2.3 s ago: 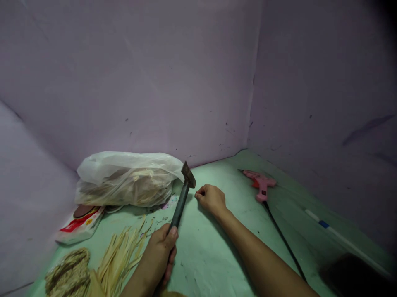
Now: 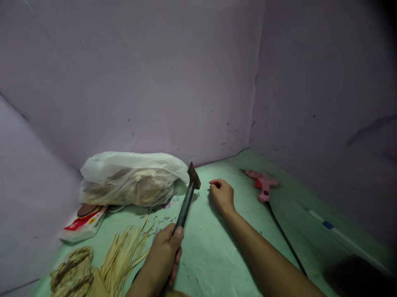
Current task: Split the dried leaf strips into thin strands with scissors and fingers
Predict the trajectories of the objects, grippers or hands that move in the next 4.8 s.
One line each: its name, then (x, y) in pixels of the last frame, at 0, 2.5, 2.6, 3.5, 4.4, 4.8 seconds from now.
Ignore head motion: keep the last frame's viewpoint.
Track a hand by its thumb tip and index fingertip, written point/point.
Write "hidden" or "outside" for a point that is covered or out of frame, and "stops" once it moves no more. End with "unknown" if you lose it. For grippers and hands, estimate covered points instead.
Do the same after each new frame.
hammer with dark handle: (186, 205) hidden hidden (78, 216) outside outside
right hand: (215, 186)/(210, 184) (210, 191)/(208, 188) (210, 191)/(207, 188) (210, 191)/(207, 189) (187, 245)/(191, 232) outside

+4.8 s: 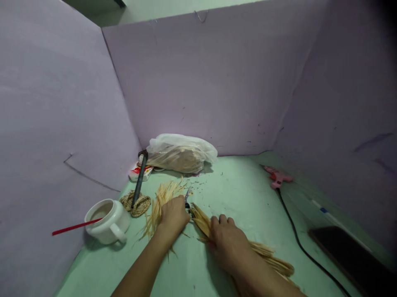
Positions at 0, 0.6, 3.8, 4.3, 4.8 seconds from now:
black-handled scissors: (187, 202) (151, 176) (152, 185) stops
thick bundle of dried leaf strips: (239, 247) (227, 236) (174, 197) (182, 186) (182, 186)
loose pile of thin leaf strips: (161, 206) (161, 206) hidden (224, 210) (227, 216)
left hand: (183, 212)/(185, 207) (149, 183)/(149, 180) unknown
right hand: (214, 243)/(213, 225) (228, 234)/(219, 226) (173, 181)/(173, 174) (235, 205)/(240, 222) (235, 220)/(226, 223)

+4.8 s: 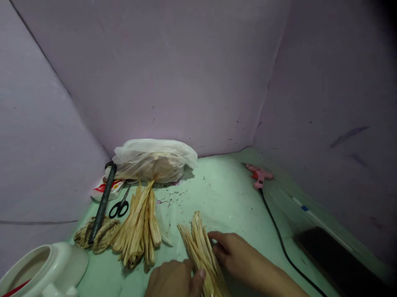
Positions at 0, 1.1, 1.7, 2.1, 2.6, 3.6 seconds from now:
small bunch of long leaf strands: hidden (199, 221) (213, 229) (140, 209) (191, 242) (198, 237)
left hand: (197, 268)/(192, 280) (194, 199)/(194, 202) (197, 193)/(195, 200) (152, 175)/(151, 174) (196, 197)/(193, 199) (200, 195)/(197, 196)
right hand: (217, 246)/(208, 248) (199, 204)/(198, 210) (196, 201)/(197, 208) (213, 224)/(224, 231) (209, 209)/(208, 212) (197, 198)/(199, 203)

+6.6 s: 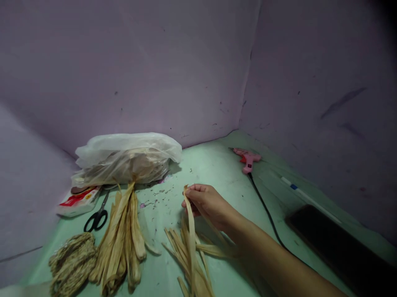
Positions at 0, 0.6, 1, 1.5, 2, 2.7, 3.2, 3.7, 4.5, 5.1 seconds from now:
small bunch of long leaf strands: (192, 231) (223, 221) (229, 224) (196, 239) (193, 236) (202, 241) (203, 243) (210, 244) (208, 230) (218, 240)
right hand: (185, 192)/(187, 195) (203, 173)/(203, 177) (205, 171)/(205, 175) (177, 205)/(180, 207) (173, 212)/(169, 221) (175, 211)/(178, 222) (177, 216)/(180, 225) (176, 219)/(180, 228) (192, 188)/(191, 192) (192, 192)/(191, 196)

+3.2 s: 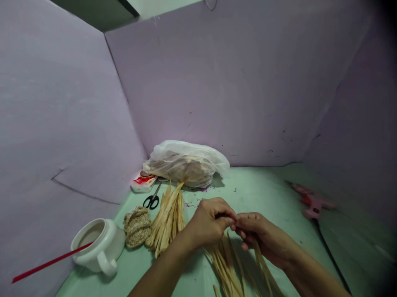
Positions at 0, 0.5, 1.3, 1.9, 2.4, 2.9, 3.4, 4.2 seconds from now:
small bunch of long leaf strands: (259, 257) (267, 263) (265, 249) (277, 262) (269, 291) (279, 291) (269, 258) (266, 270)
left hand: (233, 220)/(242, 223) (229, 226)/(226, 230) (201, 217)/(198, 223) (203, 244)/(207, 252) (212, 230)/(206, 233) (214, 239)/(215, 243) (185, 190)/(187, 190) (223, 223)/(234, 226)
right hand: (234, 222)/(234, 231) (232, 224)/(233, 234) (251, 203)/(249, 207) (250, 207)/(249, 210) (224, 242)/(223, 249) (234, 241)/(234, 252) (241, 208)/(239, 215) (232, 224)/(231, 232)

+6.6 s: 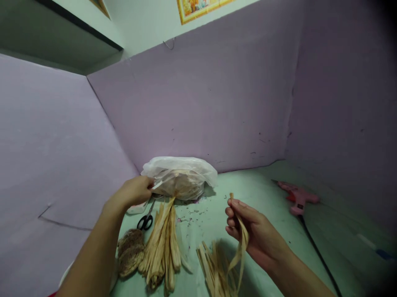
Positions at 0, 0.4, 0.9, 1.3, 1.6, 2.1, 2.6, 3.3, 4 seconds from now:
small bunch of long leaf strands: (243, 238) (241, 252) (238, 261) (210, 257) (247, 268) (245, 261) (229, 277) (235, 225) (231, 225)
white tape roll: hidden (214, 204) (211, 211) (198, 214) (206, 206) (205, 231) (202, 219) (209, 216) (205, 213)
right hand: (230, 202)/(232, 206) (232, 199)/(232, 204) (221, 213)/(217, 218) (206, 249)/(205, 255) (218, 226)/(220, 236) (220, 214)/(220, 220) (212, 219)/(212, 228) (216, 220)/(215, 207) (219, 223)/(213, 217)

